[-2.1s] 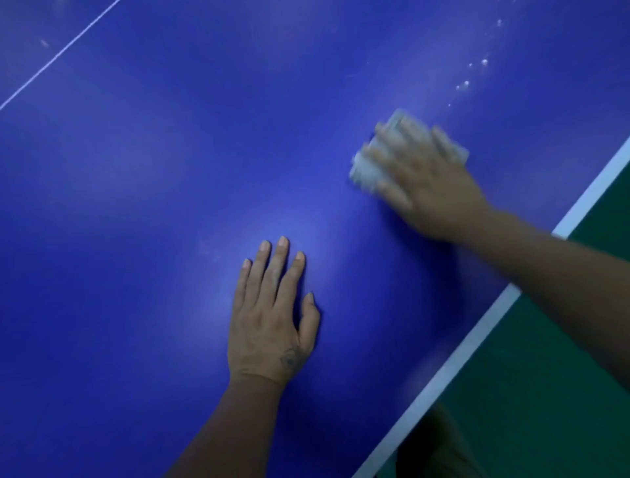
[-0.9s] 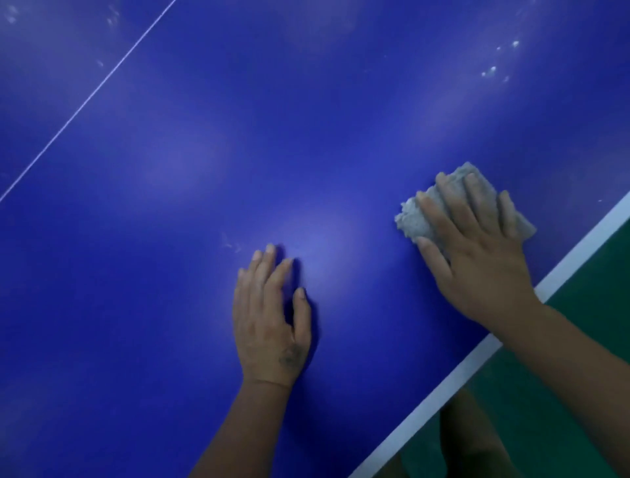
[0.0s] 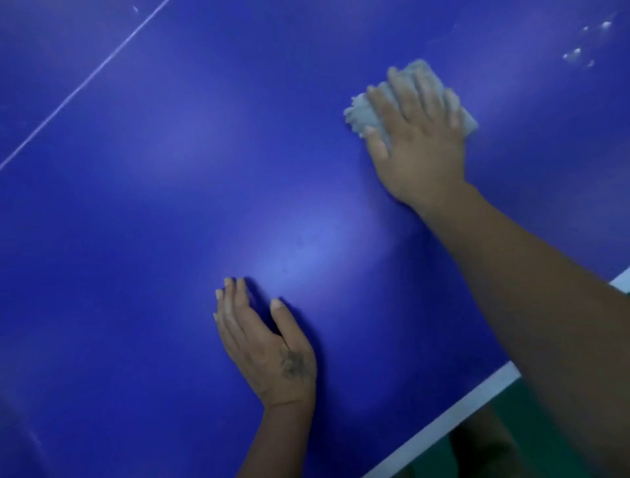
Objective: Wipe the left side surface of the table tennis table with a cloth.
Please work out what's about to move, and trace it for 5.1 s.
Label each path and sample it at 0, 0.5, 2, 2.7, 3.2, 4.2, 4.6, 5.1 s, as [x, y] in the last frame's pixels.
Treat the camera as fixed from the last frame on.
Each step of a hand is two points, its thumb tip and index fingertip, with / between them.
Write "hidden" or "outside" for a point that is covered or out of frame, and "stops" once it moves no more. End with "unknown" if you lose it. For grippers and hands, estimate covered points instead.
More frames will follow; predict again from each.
grey folded cloth: [411, 110] [577, 201] [606, 144] [627, 60] [529, 77] outside outside outside
left hand: [272, 303]/[239, 284] [456, 142]/[428, 110] [468, 120]/[428, 94] [461, 126]/[425, 97] [452, 137]/[422, 106] [454, 143]/[425, 109] [454, 137]/[426, 108] outside
right hand: [371, 130]/[375, 91] [543, 229]/[529, 185] [576, 180]/[567, 124] [596, 95]/[582, 44] [515, 116]/[483, 76] outside outside outside

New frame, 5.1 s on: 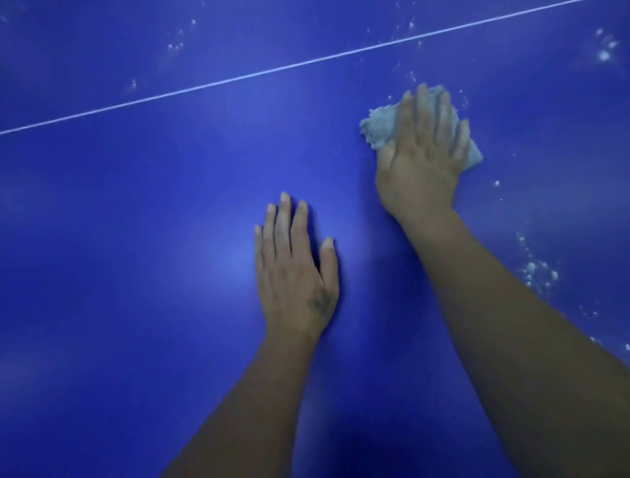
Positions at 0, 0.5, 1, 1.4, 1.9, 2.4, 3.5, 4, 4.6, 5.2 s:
grey folded cloth: [421, 131] [331, 123] [289, 136] [444, 70] [503, 113] [505, 159] [444, 357] [523, 380] [566, 442] outside
left hand: [321, 241]/[296, 209] [310, 233]/[288, 201] [308, 234]/[287, 208] [309, 232]/[286, 203] [309, 231]/[286, 203] [309, 230]/[287, 202] [347, 248]/[324, 217] [447, 337]/[429, 292] [448, 338]/[438, 297] [451, 340]/[442, 298]
right hand: [394, 145]/[415, 97] [314, 140]/[307, 107] [278, 152]/[267, 116] [421, 66]/[453, 29] [471, 113]/[499, 75] [470, 164]/[497, 123] [425, 375]/[428, 322] [484, 388]/[510, 343] [530, 458]/[541, 404] outside

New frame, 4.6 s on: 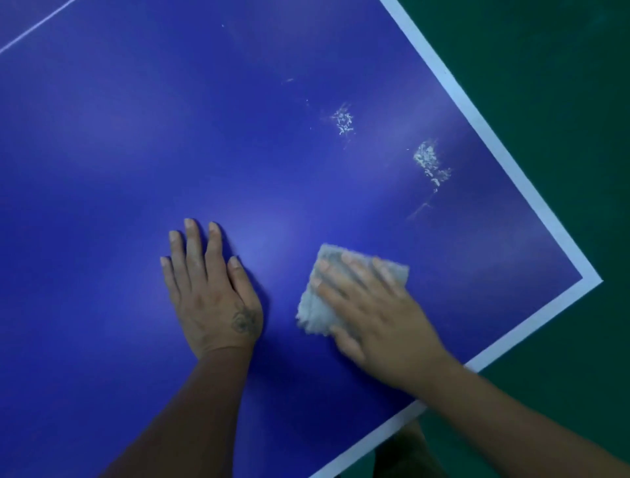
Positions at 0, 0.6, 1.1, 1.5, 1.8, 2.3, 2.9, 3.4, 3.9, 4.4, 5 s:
grey folded cloth: [351, 292] [429, 295] [508, 287] [483, 317] [537, 211] [489, 161] [501, 139] [480, 241] [488, 254] [445, 229] [463, 324]
left hand: [223, 258]/[201, 227] [226, 257]/[204, 226] [323, 227]/[282, 199] [339, 227]/[293, 202] [336, 227]/[294, 203] [334, 227]/[294, 204] [337, 229]/[296, 203] [337, 228]/[296, 202] [335, 228]/[296, 203] [330, 228]/[295, 203] [330, 228]/[295, 204]
right hand: [335, 319]/[320, 272] [404, 317]/[414, 265] [476, 301]/[497, 255] [452, 341]/[464, 290] [508, 224]/[530, 184] [466, 181]/[486, 128] [493, 144]/[510, 107] [474, 260]/[456, 227] [485, 276]/[483, 229] [433, 246]/[428, 201] [450, 351]/[450, 298]

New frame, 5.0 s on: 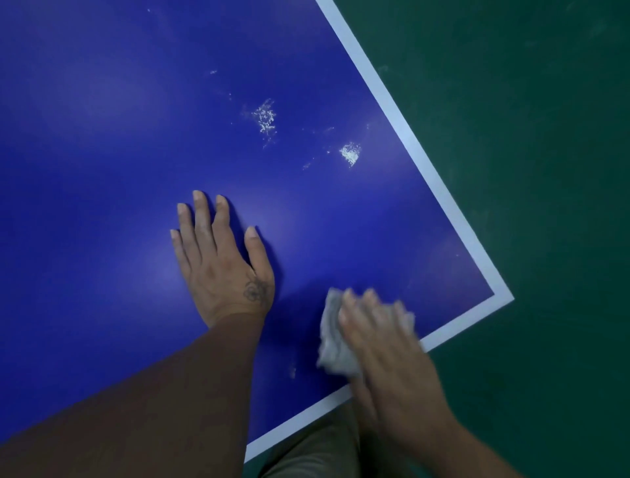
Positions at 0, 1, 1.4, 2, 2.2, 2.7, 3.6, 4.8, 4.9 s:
grey folded cloth: [360, 333] [529, 186] [384, 347] [285, 390] [316, 332] [343, 344] [365, 156] [343, 100] [342, 144]
right hand: [349, 359]/[347, 307] [521, 190]/[554, 157] [365, 370]/[364, 320] [254, 402]/[266, 354] [290, 339]/[314, 294] [323, 350]/[354, 305] [340, 176]/[341, 122] [335, 125]/[321, 64] [332, 170]/[318, 109]

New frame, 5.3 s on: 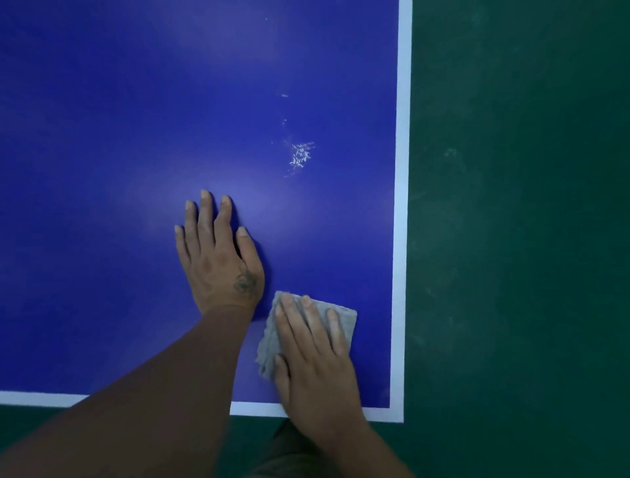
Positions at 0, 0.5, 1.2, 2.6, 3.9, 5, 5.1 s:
grey folded cloth: [305, 337] [327, 239] [288, 165] [249, 86] [355, 26] [227, 104] [193, 119]
left hand: [235, 227]/[214, 197] [234, 229]/[215, 198] [231, 228]/[215, 202] [244, 168]/[227, 158] [272, 120]/[245, 104] [124, 288]/[87, 286] [124, 291]/[88, 286]
right hand: [279, 355]/[283, 302] [307, 250]/[310, 202] [271, 180]/[268, 130] [229, 99]/[215, 50] [337, 52]/[326, 1] [203, 122]/[196, 71] [170, 139]/[161, 88]

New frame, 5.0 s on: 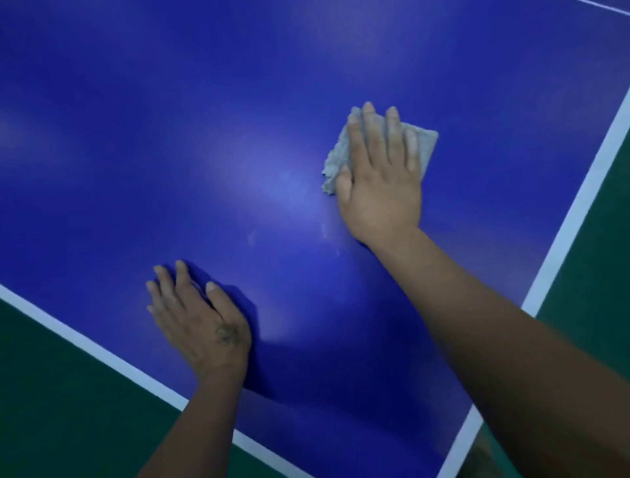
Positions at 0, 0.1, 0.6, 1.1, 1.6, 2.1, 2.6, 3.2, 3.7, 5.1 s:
grey folded cloth: [378, 156] [338, 157] [327, 265] [345, 249] [549, 225] [556, 112] outside outside outside outside
left hand: [204, 287]/[172, 268] [202, 290]/[173, 268] [198, 294]/[174, 269] [200, 293]/[173, 268] [296, 253]/[274, 226] [357, 209]/[336, 183] [463, 103]/[425, 77] [455, 105]/[423, 78] [446, 116]/[417, 93] [502, 10]/[450, 18]
right hand: [347, 165]/[363, 112] [308, 169]/[321, 116] [304, 283]/[296, 237] [315, 263]/[333, 211] [507, 231]/[553, 180] [515, 116]/[548, 60] [611, 4]/outside [582, 8]/outside outside outside

